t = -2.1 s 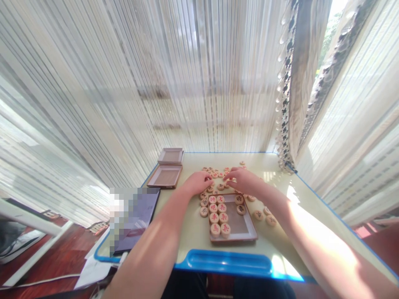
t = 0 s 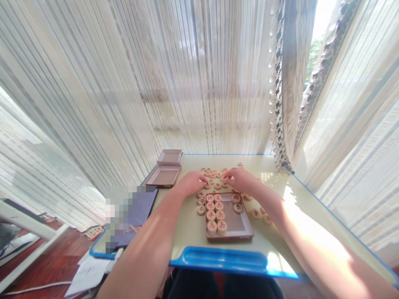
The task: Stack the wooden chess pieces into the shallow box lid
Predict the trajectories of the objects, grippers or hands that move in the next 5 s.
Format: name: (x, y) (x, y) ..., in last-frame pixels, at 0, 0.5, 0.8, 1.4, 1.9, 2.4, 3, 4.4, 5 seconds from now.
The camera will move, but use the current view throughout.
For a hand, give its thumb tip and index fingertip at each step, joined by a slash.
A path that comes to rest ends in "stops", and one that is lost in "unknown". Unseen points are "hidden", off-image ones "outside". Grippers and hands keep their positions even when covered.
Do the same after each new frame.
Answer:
round wooden chess piece with dark character: hidden hidden (218, 175) (215, 175) (217, 172) (234, 192) (239, 202) stops
left hand: (207, 184)/(208, 184) (209, 186)/(207, 184) (212, 181)/(211, 179) (215, 176)/(215, 176) (217, 177)/(215, 173) (236, 198)/(233, 193) (243, 210)/(236, 204) (241, 211)/(236, 208) (244, 208)/(237, 205)
right hand: (227, 180)/(224, 180) (227, 179)/(224, 179) (222, 179)/(218, 177) (218, 178)/(216, 175) (219, 175)/(218, 173) (240, 195)/(236, 191) (242, 206)/(239, 201) (243, 207)/(240, 202) (242, 207)/(241, 204)

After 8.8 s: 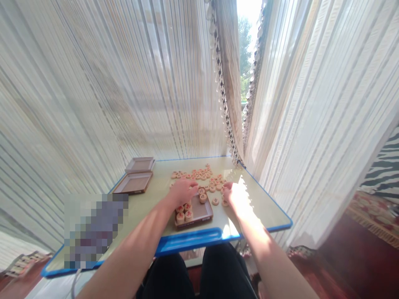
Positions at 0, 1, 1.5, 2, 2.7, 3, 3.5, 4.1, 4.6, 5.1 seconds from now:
left hand: (197, 187)/(199, 188) (174, 177)/(180, 176) (173, 177)/(175, 177) (172, 176)/(173, 178) (179, 172)/(182, 172) (198, 170)/(201, 171) (214, 181)/(216, 183) (217, 184)/(216, 185) (215, 179)/(212, 185) (209, 177)/(210, 180)
right hand: (227, 189)/(225, 187) (197, 177)/(194, 176) (185, 176)/(180, 177) (186, 175)/(181, 176) (203, 170)/(199, 169) (212, 168)/(206, 167) (226, 185)/(223, 183) (226, 180)/(227, 185) (216, 175)/(217, 177) (216, 173)/(216, 177)

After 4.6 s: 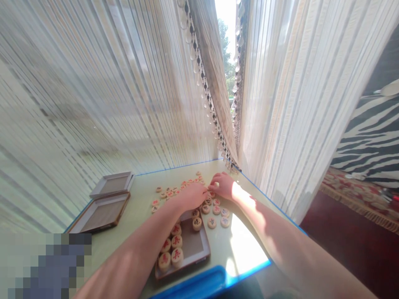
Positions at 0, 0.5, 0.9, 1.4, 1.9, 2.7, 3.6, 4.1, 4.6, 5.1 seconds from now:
round wooden chess piece with dark character: hidden hidden hidden hidden hidden (204, 191) (196, 211) (190, 228) (196, 238) (198, 241)
left hand: (208, 194)/(205, 201) (201, 191)/(203, 195) (202, 192)/(204, 195) (199, 190)/(202, 193) (201, 193)/(202, 194) (200, 191)/(204, 192) (183, 233)/(184, 225) (195, 237)/(192, 225) (200, 247)/(199, 234) (196, 244)/(198, 235)
right hand: (209, 187)/(210, 189) (209, 185)/(210, 189) (208, 188)/(207, 187) (213, 189)/(208, 190) (216, 202)/(211, 199) (208, 201)/(205, 196) (209, 225)/(207, 213) (204, 234)/(202, 219) (199, 241)/(196, 229) (199, 247)/(198, 232)

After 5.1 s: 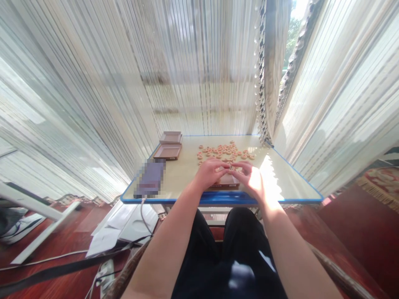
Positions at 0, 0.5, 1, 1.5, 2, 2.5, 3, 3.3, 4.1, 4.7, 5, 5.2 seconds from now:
left hand: (229, 170)/(230, 167) (221, 172)/(227, 174) (222, 172)/(227, 176) (221, 172)/(227, 176) (224, 172)/(228, 176) (224, 173)/(228, 177) (223, 173)/(228, 177) (223, 170)/(228, 175) (225, 172)/(227, 178) (226, 172)/(227, 179) (229, 173)/(229, 178) (231, 173)/(230, 178)
right hand: (232, 170)/(231, 166) (229, 174)/(228, 171) (229, 177)/(226, 172) (230, 176)/(228, 175) (230, 175)/(230, 174) stops

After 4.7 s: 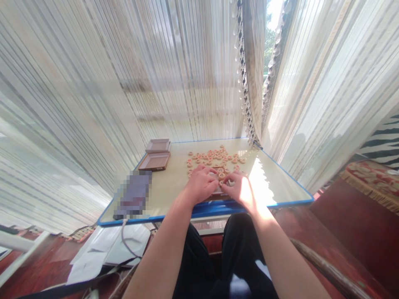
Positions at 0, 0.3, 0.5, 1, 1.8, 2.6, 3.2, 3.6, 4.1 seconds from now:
left hand: (217, 181)/(218, 188) (220, 182)/(221, 188) (221, 182)/(222, 187) (222, 182)/(222, 186) (217, 180)/(220, 182) (195, 154)/(203, 157) (193, 153)/(196, 153) (198, 161)/(202, 161) (202, 163)/(203, 164)
right hand: (224, 184)/(224, 184) (225, 184)/(224, 183) (225, 183)/(224, 183) (224, 183)/(224, 181) (231, 172)/(229, 177) (232, 167)/(229, 162) (204, 161)/(201, 161) (203, 165)/(202, 164) (205, 165)/(204, 163)

